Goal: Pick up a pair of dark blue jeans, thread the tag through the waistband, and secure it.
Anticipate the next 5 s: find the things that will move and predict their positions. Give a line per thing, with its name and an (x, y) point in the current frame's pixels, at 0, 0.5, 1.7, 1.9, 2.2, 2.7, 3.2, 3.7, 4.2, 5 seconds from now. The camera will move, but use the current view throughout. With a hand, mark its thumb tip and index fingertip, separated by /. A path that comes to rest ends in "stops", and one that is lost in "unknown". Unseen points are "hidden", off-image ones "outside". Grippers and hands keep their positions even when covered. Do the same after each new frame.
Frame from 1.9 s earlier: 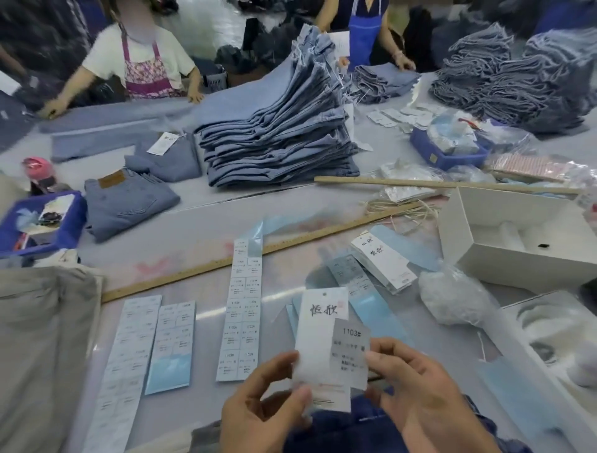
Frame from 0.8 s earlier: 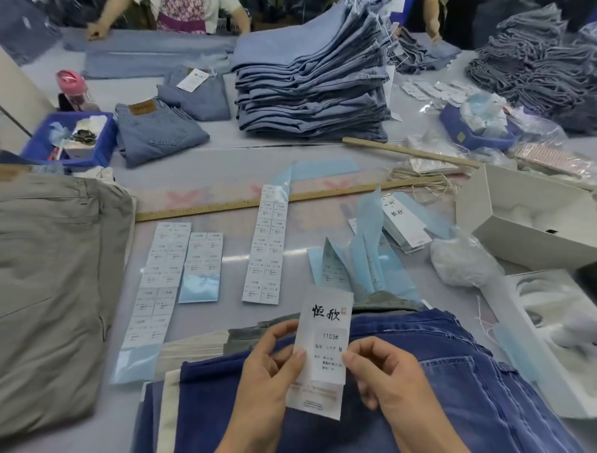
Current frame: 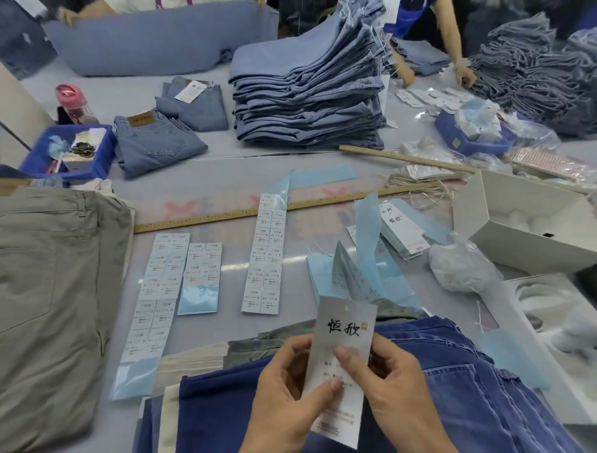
white hang tag with black characters: (340, 371) (370, 343) (416, 286) (415, 294) (384, 290) (370, 309) (350, 305) (352, 309) (347, 312) (343, 322)
small printed size sticker: (338, 372) (372, 344) (418, 288) (415, 294) (403, 297) (381, 301) (353, 306) (356, 310) (349, 314) hidden
white tag string: (479, 316) (479, 316) (470, 247) (420, 232) (369, 272) (356, 256) (355, 240) (343, 257) (337, 266) hidden
left hand: (341, 391)/(323, 345) (367, 323)/(362, 322) (403, 280)/(378, 242) (401, 288)/(419, 273) (381, 273)/(391, 277) (374, 292)/(389, 265) (347, 289)/(298, 243) (343, 286)/(336, 261) (339, 291)/(332, 267) (339, 297)/(338, 268)
right hand: (334, 352)/(335, 333) (365, 365)/(360, 328) (474, 253)/(475, 251) (434, 239)/(435, 231) (395, 309)/(393, 298) (352, 273)/(356, 259) (365, 246)/(360, 231) (348, 260)/(350, 258) (343, 268)/(344, 267) (334, 275)/(335, 275)

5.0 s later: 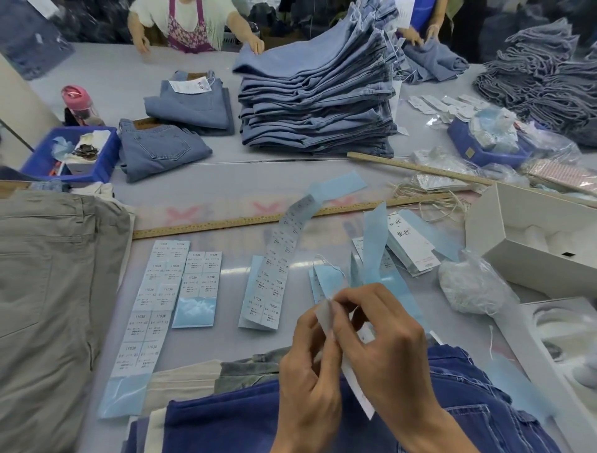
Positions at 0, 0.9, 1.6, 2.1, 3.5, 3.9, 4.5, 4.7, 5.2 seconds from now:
white hang tag with black characters: (343, 360) (348, 358) (344, 361) (348, 361) (359, 354) (352, 375) (448, 391) (495, 412) outside
small printed size sticker: hidden (356, 361) (348, 367) (348, 364) hidden hidden hidden hidden outside
white tag string: hidden (350, 314) (339, 311) (337, 312) (348, 330) (342, 327) (463, 350) (547, 390) outside
left hand: (339, 330)/(339, 298) (323, 326)/(311, 304) (330, 325)/(312, 293) (337, 323)/(320, 296) (352, 337)/(322, 304) (341, 330)/(327, 317) (454, 348)/(478, 347) (531, 382)/(567, 389) (513, 347)/(525, 349)
right hand: (335, 304)/(336, 305) (353, 306)/(355, 305) (340, 313)/(340, 313) (338, 319)/(337, 317) (352, 330)/(354, 330) (346, 328)/(345, 327) (460, 365)/(463, 331) (538, 395)/(533, 376) outside

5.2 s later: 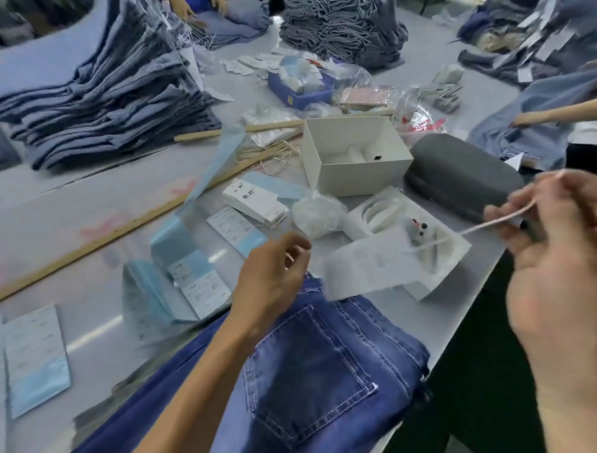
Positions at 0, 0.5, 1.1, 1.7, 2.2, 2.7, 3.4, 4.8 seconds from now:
white hang tag with black characters: (371, 264) hidden hidden hidden (355, 267) (362, 285) (372, 313) (365, 277)
white tag string: (490, 222) (349, 285) (332, 271) (329, 275) (300, 255) (316, 267) (318, 283) (338, 272)
left hand: (305, 252)/(312, 249) (345, 279)/(336, 282) (333, 275)/(340, 269) (332, 266)/(332, 271) (263, 234)/(269, 242) (263, 246)/(267, 254) (304, 260)/(306, 266) (323, 263)/(327, 260)
right hand: (550, 179)/(531, 180) (348, 296)/(344, 300) (341, 280)/(338, 278) (348, 283)/(341, 277) (372, 305)/(375, 268) (364, 268)/(357, 254) (339, 304)/(331, 307) (376, 263)/(375, 257)

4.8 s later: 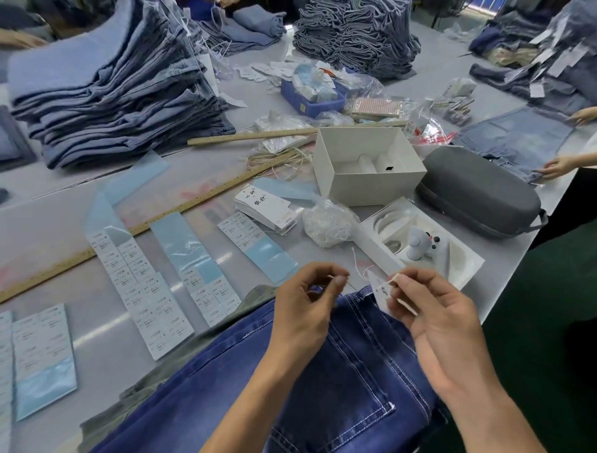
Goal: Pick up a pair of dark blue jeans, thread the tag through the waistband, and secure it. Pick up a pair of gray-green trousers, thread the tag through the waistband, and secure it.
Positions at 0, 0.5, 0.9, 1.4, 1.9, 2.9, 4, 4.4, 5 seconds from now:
white hang tag with black characters: (387, 294) (422, 317) (423, 317) (416, 315) (384, 302) (324, 281) stops
white tag string: (359, 288) (363, 288) (361, 287) (356, 291) (339, 289) (342, 336) hidden hidden hidden
gray-green trousers: hidden hidden hidden hidden hidden outside outside outside (265, 428)
left hand: (341, 277)/(346, 274) (361, 291)/(351, 275) (360, 287)/(345, 273) (347, 294)/(355, 288) (316, 282)/(322, 282) (216, 435)/(213, 391) unknown
right hand: (399, 281)/(398, 274) (364, 292)/(366, 284) (361, 290)/(362, 283) (357, 298)/(354, 292) (382, 294)/(375, 266) (211, 414)/(215, 352) outside unknown

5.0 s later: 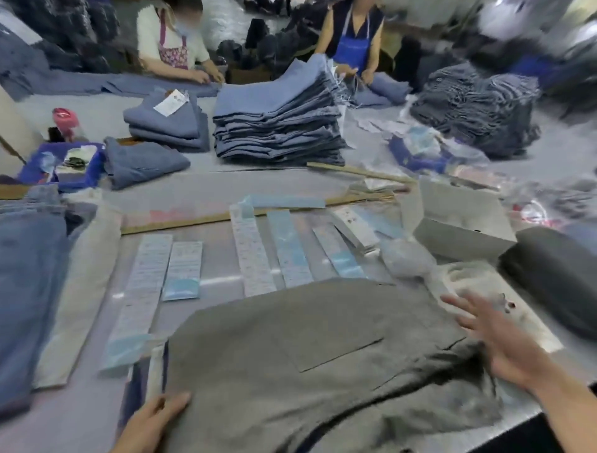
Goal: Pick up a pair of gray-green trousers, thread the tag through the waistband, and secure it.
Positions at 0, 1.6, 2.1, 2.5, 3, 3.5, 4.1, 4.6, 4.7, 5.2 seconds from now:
gray-green trousers: (326, 369) (326, 352) (322, 321) (338, 310) (325, 324) (342, 350) (334, 369) (329, 363) (329, 361) (324, 370)
left hand: (181, 399)/(168, 370) (354, 319)/(352, 300) unknown
right hand: (457, 294)/(437, 291) (378, 335)/(371, 313) (357, 298)/(353, 296) (356, 258)/(348, 259) (348, 257)/(347, 254) (419, 321)/(418, 298) (423, 377)/(413, 377) (432, 343)/(423, 334) (415, 337)/(418, 305) (413, 337)/(409, 341)

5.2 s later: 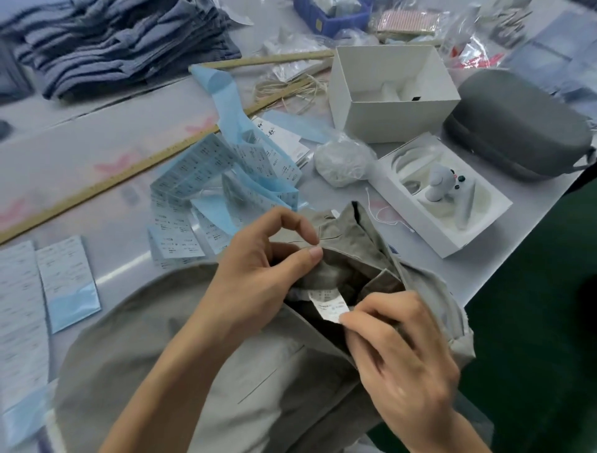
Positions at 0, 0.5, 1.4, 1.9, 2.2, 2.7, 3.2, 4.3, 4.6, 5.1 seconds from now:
gray-green trousers: (266, 355) (267, 360) (259, 326) (248, 312) stops
folded blue strip of stickers: (224, 215) (224, 215) (224, 215) (243, 216) (197, 238) (178, 233) (183, 238) (177, 241) (180, 245) (181, 248)
left hand: (317, 248)/(313, 244) (318, 252)/(313, 248) (273, 278)/(274, 266) (203, 263)/(206, 262) (169, 253)/(170, 253) (172, 258)/(167, 239) (166, 243)/(138, 212) (145, 254)/(140, 242) (150, 250)/(138, 238) (137, 228)/(101, 211)
right hand: (351, 307)/(348, 312) (345, 318)/(347, 323) (305, 211)/(296, 206) (253, 220)/(254, 215) (187, 246)/(181, 241) (182, 194)/(170, 179) (224, 204)/(234, 187) (180, 222)/(170, 221) (178, 231)/(170, 213) (176, 232)/(168, 214)

